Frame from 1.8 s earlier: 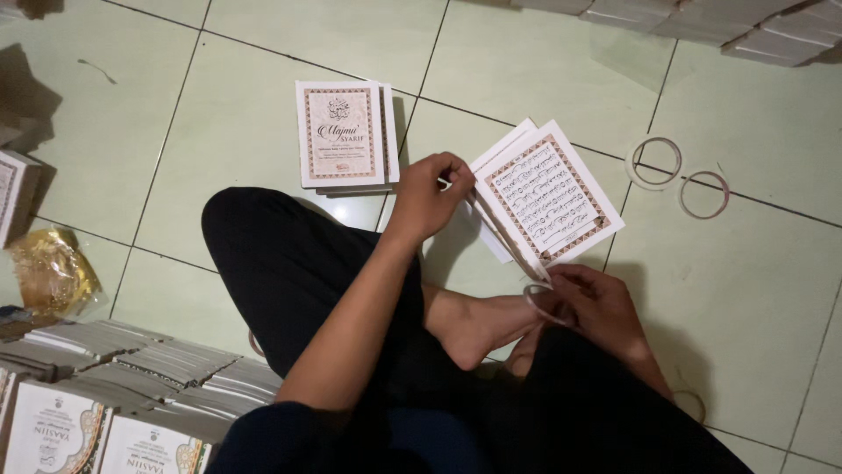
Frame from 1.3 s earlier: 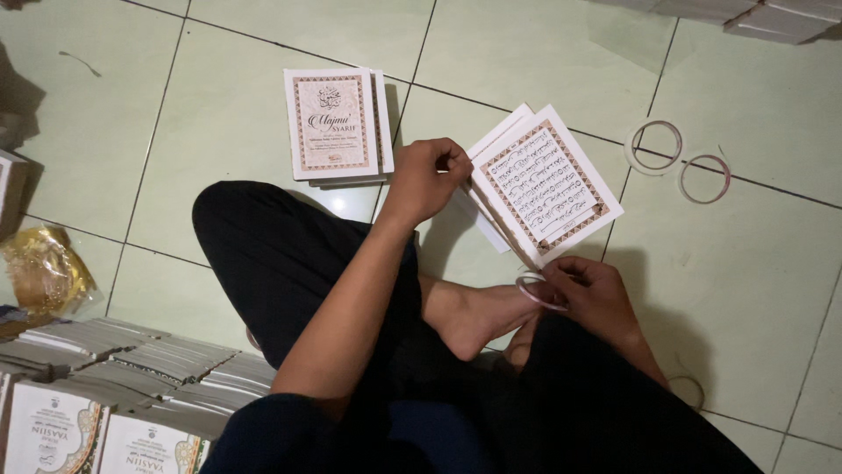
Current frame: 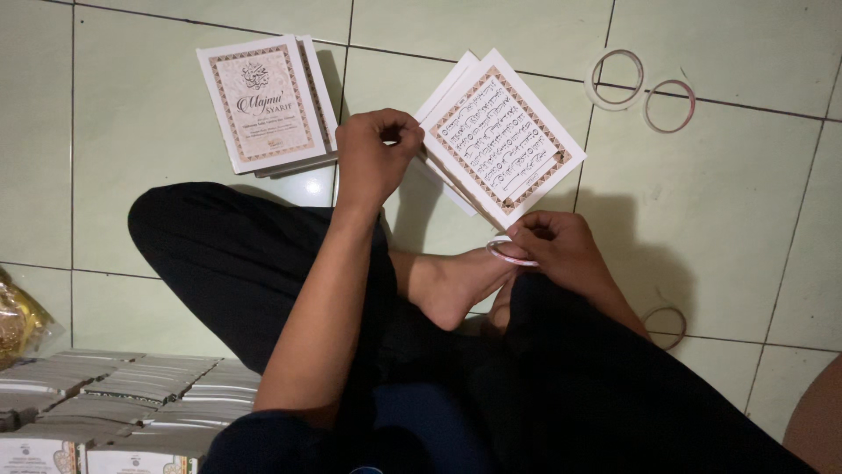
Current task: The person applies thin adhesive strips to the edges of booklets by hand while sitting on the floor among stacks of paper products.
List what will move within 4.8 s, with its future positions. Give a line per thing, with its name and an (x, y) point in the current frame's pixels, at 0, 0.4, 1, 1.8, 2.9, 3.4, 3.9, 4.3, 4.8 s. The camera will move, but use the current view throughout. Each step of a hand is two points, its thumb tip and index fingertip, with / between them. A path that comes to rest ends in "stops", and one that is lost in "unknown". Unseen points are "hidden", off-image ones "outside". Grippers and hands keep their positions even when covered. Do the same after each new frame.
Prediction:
thin adhesive tape roll: (513, 252) (514, 252) (516, 251) (511, 256) (491, 273) (489, 269) (494, 272) (498, 276) (540, 255)
white booklet with ornate border: (501, 137) (501, 137) (501, 137) (501, 137) (490, 138) (483, 137) (476, 70) (266, 107) (280, 106)
left hand: (414, 138)/(420, 134) (495, 233)/(500, 196) (484, 232)/(499, 200) (486, 250)/(499, 202) (508, 231)/(513, 226) (501, 231)/(515, 219) (441, 95)/(434, 45) (188, 60)/(190, 47) (380, 151)/(362, 109)
right hand: (515, 241)/(513, 243) (511, 236)/(511, 241) (509, 236)/(510, 251) (505, 236)/(507, 251) (516, 234)/(514, 245) (534, 251)/(530, 262) (498, 233)/(495, 247) (496, 245)/(494, 257) (543, 257)/(534, 248)

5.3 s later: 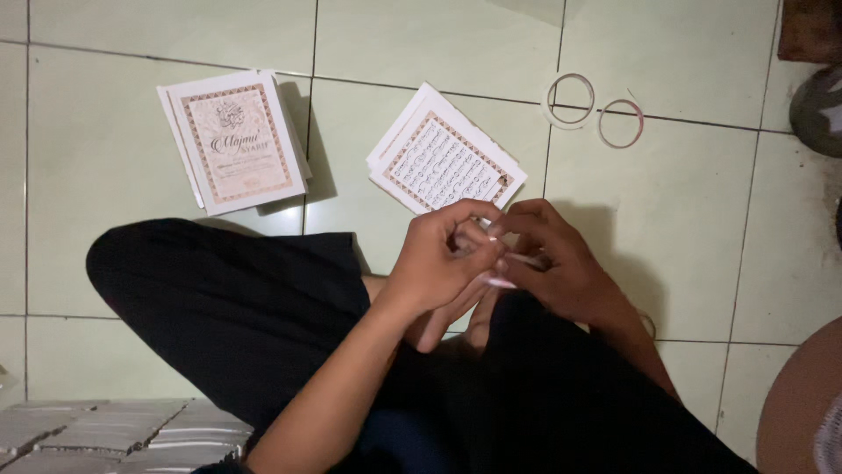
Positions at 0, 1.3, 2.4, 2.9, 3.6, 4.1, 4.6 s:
thin adhesive tape roll: (503, 267) (489, 287) (484, 286) (484, 285) (482, 285) (478, 283) (475, 288)
left hand: (500, 256)/(507, 228) (362, 175)/(364, 177) (373, 175)/(369, 178) (370, 176)/(368, 177) (369, 178)/(370, 182) (367, 180)/(371, 182) (457, 246)/(451, 252)
right hand: (498, 274)/(493, 240) (490, 269)/(487, 274) (484, 267)/(486, 278) (482, 265)/(483, 275) (480, 265)/(479, 274) (475, 262)/(479, 269) (468, 260)/(468, 275)

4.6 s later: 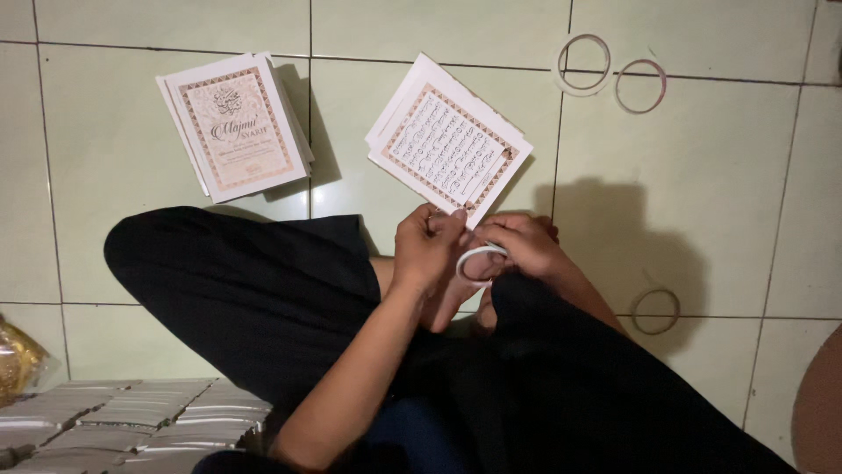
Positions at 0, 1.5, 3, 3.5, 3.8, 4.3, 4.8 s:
thin adhesive tape roll: (483, 265) (474, 275) (551, 168) (540, 172) (527, 209) (525, 195) (536, 199)
white booklet with ornate border: (449, 144) (438, 147) (239, 142) stops
white booklet with ornate border: hidden hidden (448, 131) (446, 140) (439, 165) (448, 164) (461, 162)
left hand: (463, 222)/(458, 229) (482, 261)/(410, 199) (215, 109)/(129, 87) (438, 133)/(403, 153) (443, 176)/(414, 173) (445, 180)/(405, 172) (474, 216)/(462, 171)
right hand: (475, 236)/(475, 252) (484, 241)/(485, 253) (560, 191)/(556, 171) (493, 138)/(499, 160) (504, 198)/(494, 183) (486, 154)/(485, 157) (557, 207)/(544, 196)

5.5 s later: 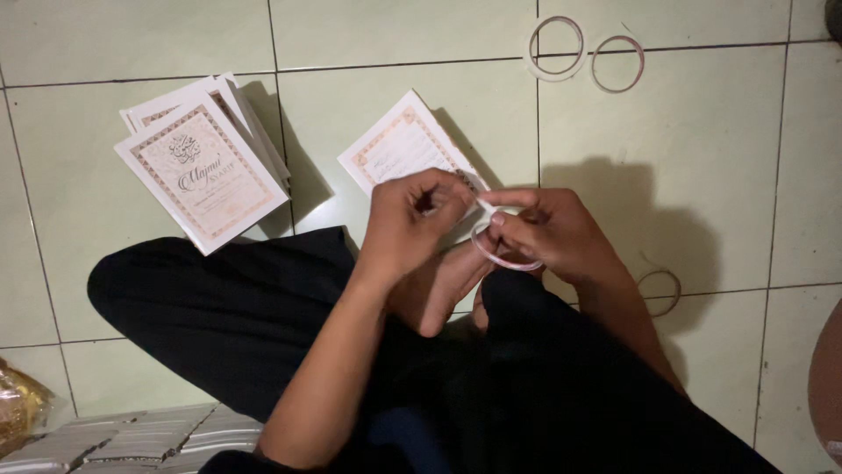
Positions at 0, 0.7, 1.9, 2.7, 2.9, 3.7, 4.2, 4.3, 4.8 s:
thin adhesive tape roll: (507, 244) (501, 236) (502, 236) (504, 234) (503, 235) (515, 209) (513, 202) (513, 202) (530, 231)
white booklet with ornate border: (410, 158) (410, 158) (410, 158) (410, 158) (410, 158) (410, 158) (410, 158) (410, 158) (396, 176)
left hand: (466, 205)/(474, 201) (403, 98)/(411, 104) (408, 101)/(418, 102) (410, 102)/(419, 103) (412, 102)/(400, 82) (492, 200)/(438, 113) (492, 203)/(451, 132) (495, 201)/(451, 132) (498, 237)/(477, 182)
right hand: (495, 228)/(481, 203) (500, 219)/(495, 225) (501, 218)/(500, 232) (506, 218)/(501, 226) (502, 214)/(504, 231) (492, 204)/(493, 202) (506, 216)/(498, 210) (506, 218)/(501, 213) (514, 208)/(523, 207)

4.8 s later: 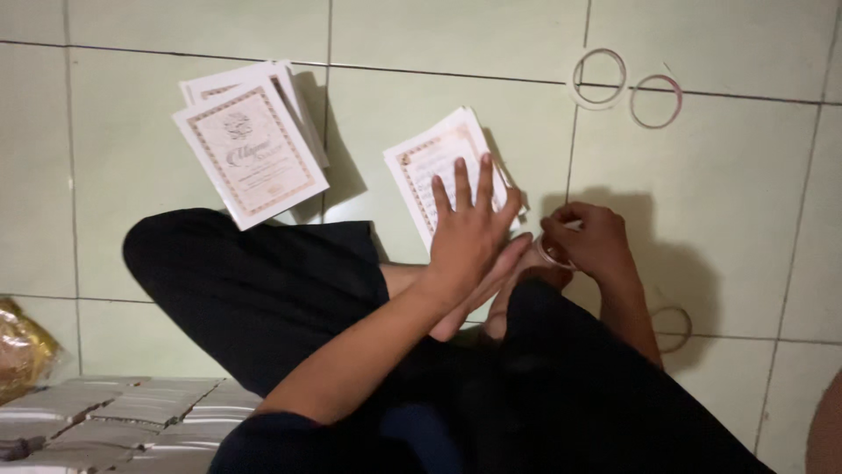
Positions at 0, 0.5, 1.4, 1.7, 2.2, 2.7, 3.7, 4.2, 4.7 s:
thin adhesive tape roll: (558, 250) (568, 257) (565, 264) (563, 261) (563, 260) (532, 253) (524, 263) (523, 256) (525, 262)
white booklet with ornate border: (447, 178) (399, 192) (247, 157) (227, 152) (230, 142) (231, 153) stops
left hand: (530, 251)/(517, 195) (385, 244)/(399, 190) (221, 109)/(227, 59) (324, 244)/(342, 168) (321, 186)/(321, 184) (516, 262)/(514, 235) (501, 243)/(503, 223) (449, 121)/(458, 120) (460, 120)/(460, 118)
right hand: (546, 226)/(553, 227) (558, 237)/(558, 241) (554, 243)/(554, 250) (556, 233)/(558, 237) (558, 232)/(559, 237) (520, 269)/(513, 242) (515, 278)/(518, 259) (528, 238)/(523, 234) (531, 243)/(526, 248)

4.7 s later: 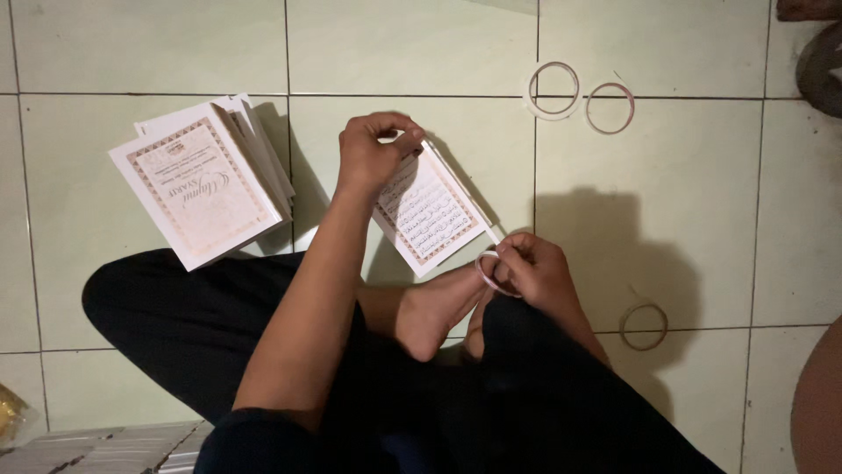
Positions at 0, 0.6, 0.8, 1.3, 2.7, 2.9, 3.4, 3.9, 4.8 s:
thin adhesive tape roll: (500, 273) (500, 270) (500, 269) (499, 268) (503, 274) (504, 270) (513, 262) (547, 258) (558, 268)
white booklet with ornate border: (426, 209) (426, 209) (426, 209) (426, 209) (426, 209) (426, 209) (426, 209) (417, 207) (312, 244)
left hand: (423, 141)/(422, 139) (421, 143)/(421, 138) (419, 143)/(421, 138) (417, 143)/(419, 138) (431, 173)/(435, 158) (472, 208)/(451, 167) (491, 239)/(460, 190) (464, 247)/(462, 197) (289, 249)/(315, 184)
right hand: (503, 253)/(500, 258) (504, 248)/(500, 253) (503, 249)/(500, 253) (502, 249)/(496, 250) (491, 239)/(506, 226) (492, 235)/(501, 231) (489, 235)/(493, 237) (519, 232)/(522, 231) (538, 238)/(548, 236)

